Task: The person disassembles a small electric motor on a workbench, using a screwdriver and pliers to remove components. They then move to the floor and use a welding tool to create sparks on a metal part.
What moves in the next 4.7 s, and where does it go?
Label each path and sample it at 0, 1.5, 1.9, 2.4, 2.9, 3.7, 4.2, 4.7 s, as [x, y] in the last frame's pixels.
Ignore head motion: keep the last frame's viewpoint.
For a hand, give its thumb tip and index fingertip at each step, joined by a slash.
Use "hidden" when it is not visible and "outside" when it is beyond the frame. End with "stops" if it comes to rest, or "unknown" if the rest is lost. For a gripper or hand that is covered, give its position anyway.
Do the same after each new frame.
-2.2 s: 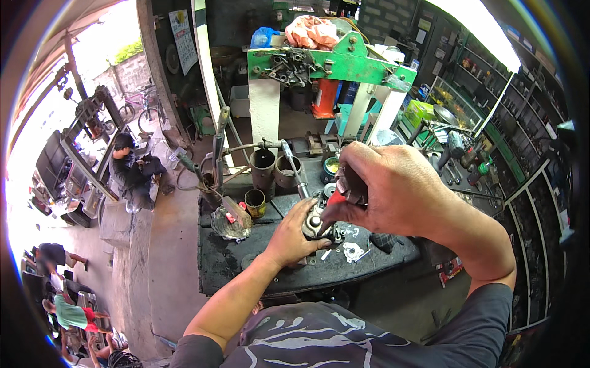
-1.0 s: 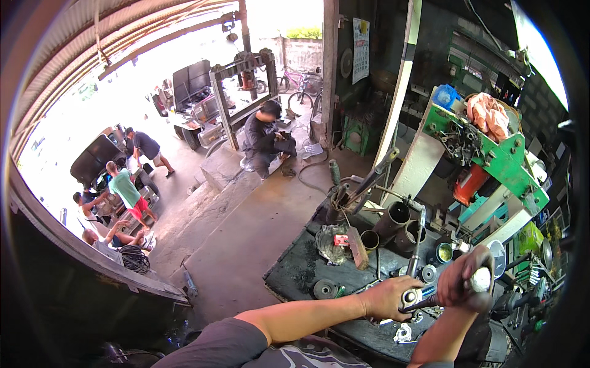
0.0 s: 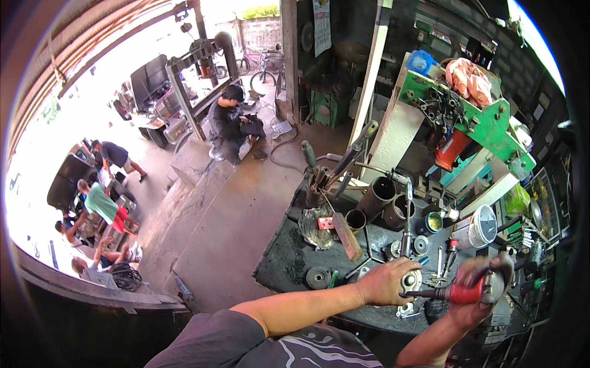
red-handled impact screwdriver: [457, 293] [474, 271] [472, 280] [502, 254] [495, 267] [430, 285] [419, 303] [419, 303]
left hand: [407, 299]/[418, 265] [405, 300]/[416, 265] [406, 298]/[417, 264] [399, 301]/[414, 267] [400, 298]/[412, 263] [276, 320]/[272, 310] [289, 270]/[293, 264] [287, 264]/[288, 259]
right hand: [484, 301]/[495, 252] [478, 291]/[479, 256] [501, 315]/[480, 271] [469, 317]/[468, 282] [453, 292]/[453, 259] [422, 295]/[431, 288] [381, 317]/[385, 312] [294, 282]/[295, 280]

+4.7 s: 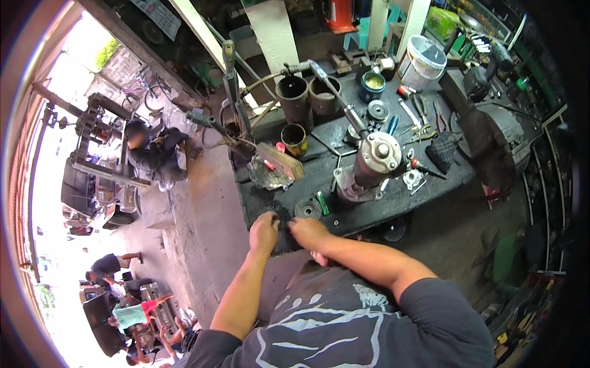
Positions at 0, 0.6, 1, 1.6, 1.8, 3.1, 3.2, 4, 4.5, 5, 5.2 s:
left hand: [276, 221]/[274, 217] [292, 228]/[290, 224] [352, 167]/[350, 159] [358, 167]/[358, 155] [357, 167]/[359, 156] [359, 169]/[356, 157] [359, 170]/[356, 158] [360, 165]/[358, 154] [359, 163]/[358, 153] [358, 164]/[361, 148] [360, 164]/[362, 148]
right hand: [295, 231]/[295, 229] [321, 239]/[321, 230] [405, 165]/[405, 157] [388, 154]/[383, 143] [391, 154]/[386, 144] [391, 153]/[392, 150] [392, 153]/[393, 149] [392, 148]/[390, 139] [389, 148]/[395, 143] [370, 160]/[361, 152] [373, 163]/[362, 155]

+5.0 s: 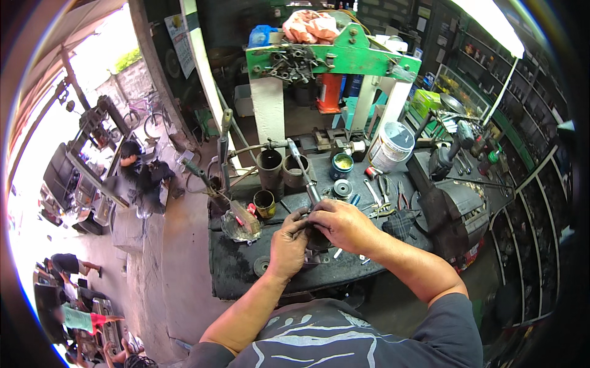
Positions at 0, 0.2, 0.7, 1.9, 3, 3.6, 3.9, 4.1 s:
left hand: [310, 230]/[314, 218] [311, 231]/[315, 218] [311, 230]/[310, 218] outside/[266, 367] outside [287, 348]/[281, 344] [279, 305]/[273, 297] [271, 296]/[267, 288]
right hand: [317, 228]/[310, 220] [319, 230]/[310, 223] [318, 226]/[314, 220] [344, 321]/[340, 316] [299, 337]/[300, 336] [329, 317]/[323, 311] [318, 233]/[316, 226] [318, 224]/[314, 218]

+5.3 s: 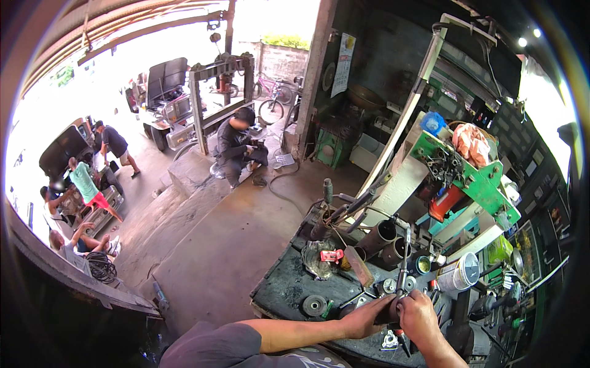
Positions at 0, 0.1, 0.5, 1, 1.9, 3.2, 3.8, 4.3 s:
light blue-handled screwdriver: [414, 303] [414, 303] [414, 303] [414, 303] [414, 303] [378, 301] [459, 305] [420, 313]
left hand: [385, 325]/[392, 293] [385, 324]/[393, 292] [387, 324]/[395, 293] [375, 326]/[386, 295] [382, 307]/[386, 295] [369, 292]/[368, 287] [376, 296]/[381, 290] [352, 313]/[357, 294]
right hand: [402, 306]/[401, 305] [401, 306]/[401, 304] [401, 307]/[401, 305] [391, 308]/[392, 302] [405, 332]/[415, 321] [394, 296]/[407, 292] [461, 304]/[483, 295] [434, 305]/[443, 306]

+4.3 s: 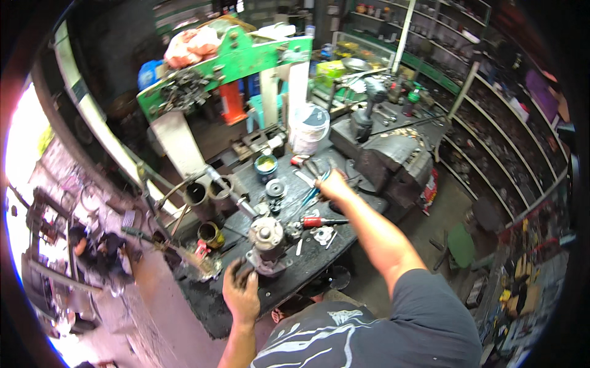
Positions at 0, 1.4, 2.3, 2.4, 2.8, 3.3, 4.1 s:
light blue-handled screwdriver: [313, 193] hidden hidden hidden [311, 213] stops
dark blue-handled screwdriver: hidden [464, 118] [435, 100] [435, 100] [441, 95] [465, 138] [295, 193]
left hand: [254, 276]/[238, 260] [440, 208]/[440, 204] [436, 174]/[428, 175] [438, 179]/[430, 181] [456, 265]/[455, 275] [435, 296]/[430, 305] [347, 346]/[337, 350]
right hand: [313, 178]/[323, 166] [419, 300]/[421, 298] [421, 118]/[420, 115] [420, 120]/[419, 118] [419, 102]/[421, 96] [452, 139]/[449, 116] [315, 208]/[299, 165]

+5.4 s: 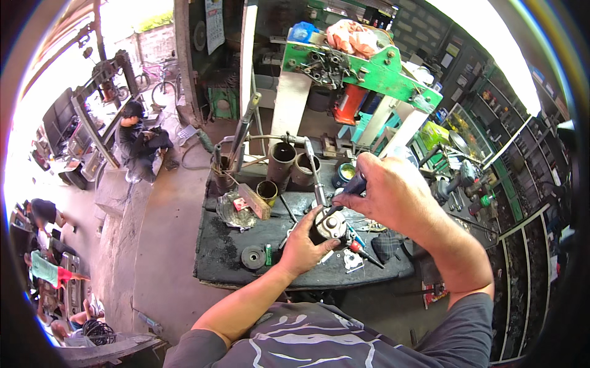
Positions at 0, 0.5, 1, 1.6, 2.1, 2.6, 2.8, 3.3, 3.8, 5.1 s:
dark blue-handled screwdriver: [350, 190] [317, 209] [339, 197] [322, 205] [326, 202] [323, 205] [320, 213] [331, 211] stops
left hand: [337, 242]/[319, 207] [335, 227]/[325, 210] [329, 228]/[323, 214] [330, 228]/[324, 212] [334, 219]/[331, 206] [334, 218]/[332, 207] [334, 218]/[331, 207] [334, 218]/[331, 207] [340, 210]/[338, 200] [337, 212]/[337, 200]
right hand: [350, 203]/[363, 179] [345, 202]/[349, 173] [346, 199]/[358, 175] [349, 197]/[351, 177] [356, 184]/[358, 160] [353, 183]/[364, 166] [355, 186]/[364, 169] [360, 188]/[368, 166] [365, 177]/[361, 157] [359, 170]/[369, 163]

